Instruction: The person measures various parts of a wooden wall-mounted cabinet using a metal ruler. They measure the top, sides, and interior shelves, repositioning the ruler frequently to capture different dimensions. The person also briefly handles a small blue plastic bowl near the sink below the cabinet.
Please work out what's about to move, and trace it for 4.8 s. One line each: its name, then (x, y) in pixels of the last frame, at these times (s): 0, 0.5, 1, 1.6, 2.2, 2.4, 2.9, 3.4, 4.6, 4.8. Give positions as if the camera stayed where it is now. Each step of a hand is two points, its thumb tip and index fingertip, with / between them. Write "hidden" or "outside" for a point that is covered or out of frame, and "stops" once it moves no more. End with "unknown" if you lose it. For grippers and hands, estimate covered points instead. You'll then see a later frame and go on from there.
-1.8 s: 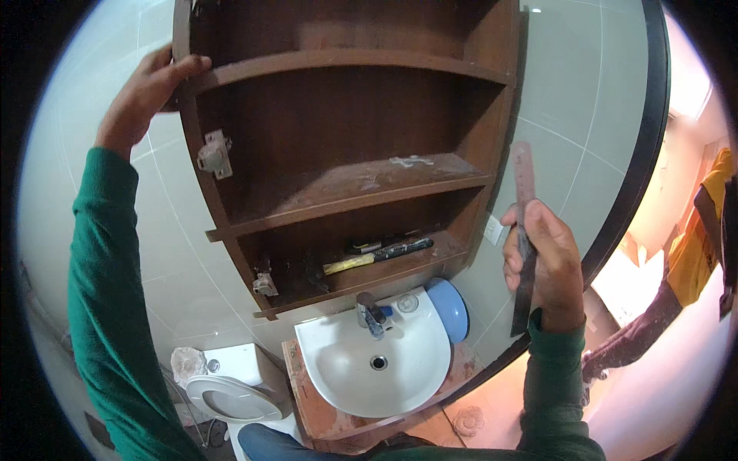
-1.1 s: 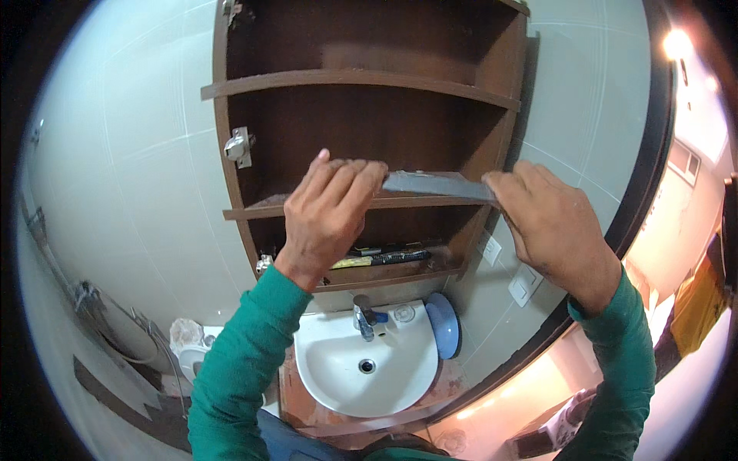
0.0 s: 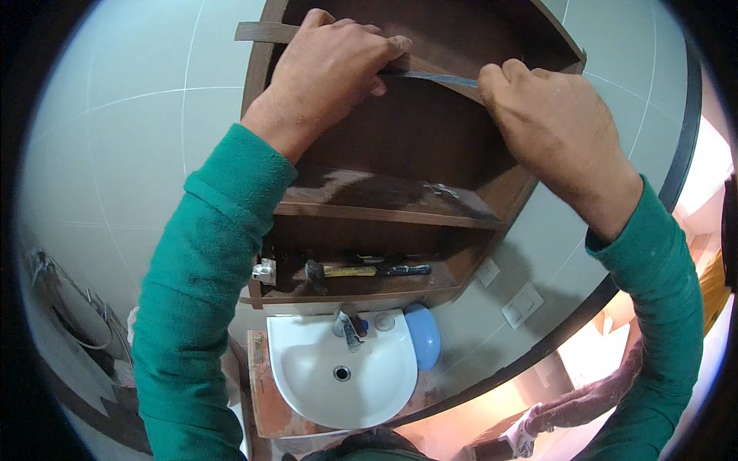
steel ruler: (444, 80) (443, 76) (492, 97) (501, 122) (528, 139) (517, 151) (446, 72) (421, 65) (432, 67) (444, 67)
left hand: (371, 81)/(396, 36) (376, 56)/(379, 45) (368, 81)/(388, 45) (369, 82)/(403, 39) (366, 93)/(398, 39) (364, 96)/(397, 40) (395, 72)/(395, 50) (367, 58)/(362, 49) (375, 50)/(371, 47) (372, 62)/(370, 47)
right hand: (503, 95)/(508, 90) (490, 95)/(496, 93) (557, 118)/(577, 158) (561, 143)/(574, 185) (580, 174)/(607, 175) (573, 184)/(592, 186) (499, 86)/(493, 71) (487, 88)/(496, 78) (483, 92)/(478, 79) (504, 87)/(489, 72)

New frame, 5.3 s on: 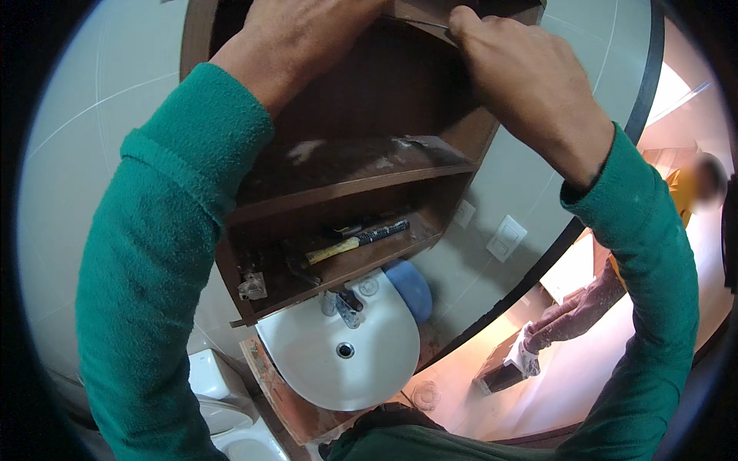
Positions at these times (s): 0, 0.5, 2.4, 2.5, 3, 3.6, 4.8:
steel ruler: (424, 23) (426, 25) (464, 46) (464, 47) (450, 44) (481, 54) (494, 67)
left hand: outside outside (389, 19)/(400, 8) (389, 20)/(400, 10) (379, 13)/outside (418, 37)/(420, 18) (430, 39)/(446, 34)
right hand: (486, 42)/(485, 31) (481, 37)/(482, 28) (506, 67)/(505, 59) (506, 68)/(506, 59) (488, 62)/(492, 60) (528, 75)/(531, 75) (530, 87)/(533, 84)

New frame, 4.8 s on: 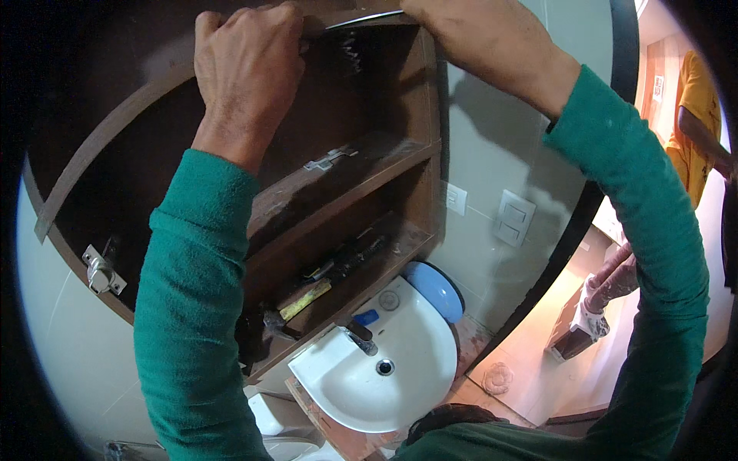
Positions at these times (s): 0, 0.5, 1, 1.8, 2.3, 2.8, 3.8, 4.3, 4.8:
steel ruler: (367, 18) (367, 25) (394, 21) (403, 19) (405, 22) (414, 21) (566, 211) (596, 189) (470, 225)
left hand: (274, 41)/(290, 22) (291, 35)/(287, 24) (312, 37)/(316, 14) (334, 39)/(329, 15) (351, 32)/(347, 13) (341, 24)/(349, 10) (409, 26)/(396, 36) (499, 255)/(492, 237) (455, 443)/(450, 435)
right hand: (430, 13)/(434, 6) (417, 21)/(423, 16) (450, 18)/(454, 14) (453, 15)/(453, 10) (468, 20)/(471, 18) (459, 25)/(465, 18) (621, 237)/(625, 246) (640, 242)/(628, 245) (554, 241)/(529, 241)

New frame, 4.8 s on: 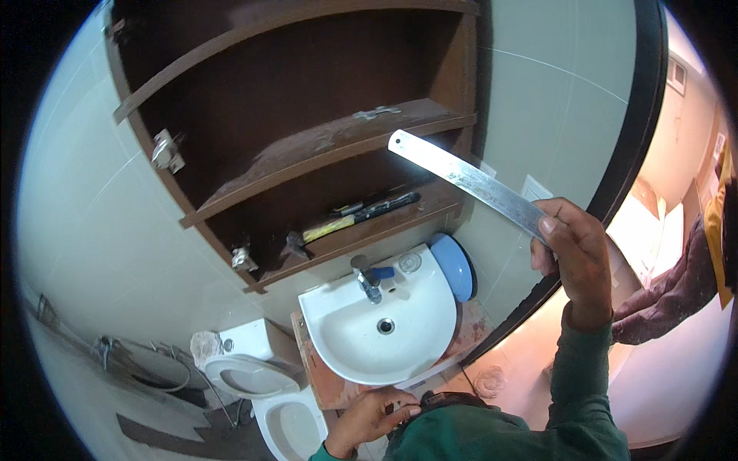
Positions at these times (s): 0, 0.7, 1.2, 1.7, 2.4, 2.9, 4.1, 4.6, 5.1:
steel ruler: (475, 183) (339, 176) (366, 161) (308, 46) (236, 38) (224, 47) (201, 56) (222, 44) (235, 36)
left hand: (416, 410)/(415, 402) (377, 308)/(356, 294) (340, 210)/(331, 194) (268, 70)/(277, 50) (204, 51)/(213, 33) (187, 59)/(196, 47) (151, 83)/(164, 71) (170, 74)/(183, 62) (192, 47)/(190, 44)
right hand: (549, 216)/(528, 214) (419, 221)/(404, 223) (419, 192)/(420, 172) (322, 45)/outside (294, 11)/(296, 3) (303, 22)/(302, 9) (279, 20)/(278, 19) (280, 26)/(279, 6) (297, 17)/(302, 12)

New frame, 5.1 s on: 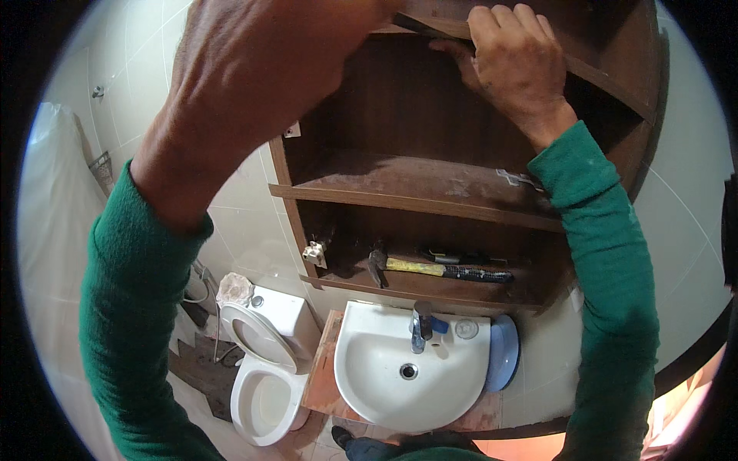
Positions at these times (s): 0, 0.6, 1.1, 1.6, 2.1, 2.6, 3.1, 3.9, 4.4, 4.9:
steel ruler: (413, 24) (385, 27) (430, 27) (404, 27) (367, 24) (356, 35) (322, 26) (337, 23) (332, 37) (342, 29)
left hand: (360, 13)/(359, 7) (316, 25)/(342, 17) (360, 2)/(384, 2) (347, 22)/(333, 26) (307, 17)/(296, 24) (308, 25)/(297, 27) (261, 44)/(264, 28) (290, 24)/(276, 23) (273, 47)/(288, 38) (275, 31)/(264, 30)
right hand: (483, 37)/(491, 35) (485, 40)/(489, 24) (446, 45)/(469, 28) (466, 29)/outside (462, 36)/(468, 23) (446, 41)/(451, 19) (404, 40)/(412, 12) (443, 19)/(449, 23) (426, 32)/(436, 19) (398, 30)/(413, 23)

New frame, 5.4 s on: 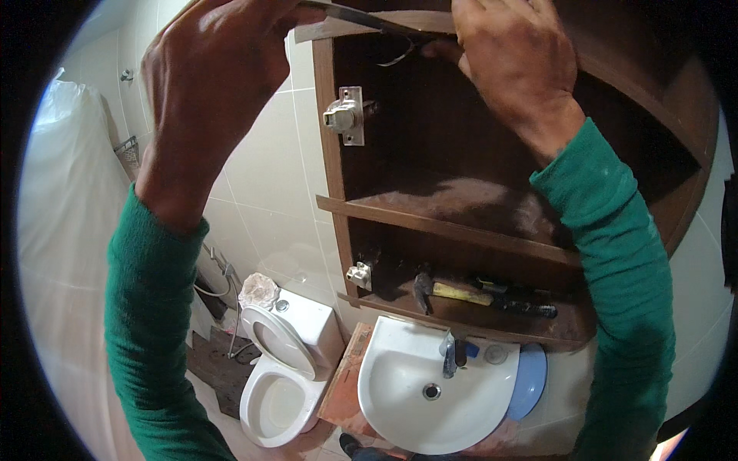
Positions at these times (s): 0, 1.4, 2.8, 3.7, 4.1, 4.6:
steel ruler: (357, 17) (182, 245) (128, 355) (174, 370) (201, 351) (227, 349)
left hand: (294, 3)/(299, 3) (174, 293)/(178, 288) (149, 411)/(156, 404) (187, 426)/(195, 424) (203, 406)/(209, 404) (215, 397)/(220, 397)
right hand: (471, 16)/(480, 25) (308, 75)/(332, 86) (437, 10)/(409, 40) (375, 36)/(388, 12) (356, 34)/(357, 12) outside

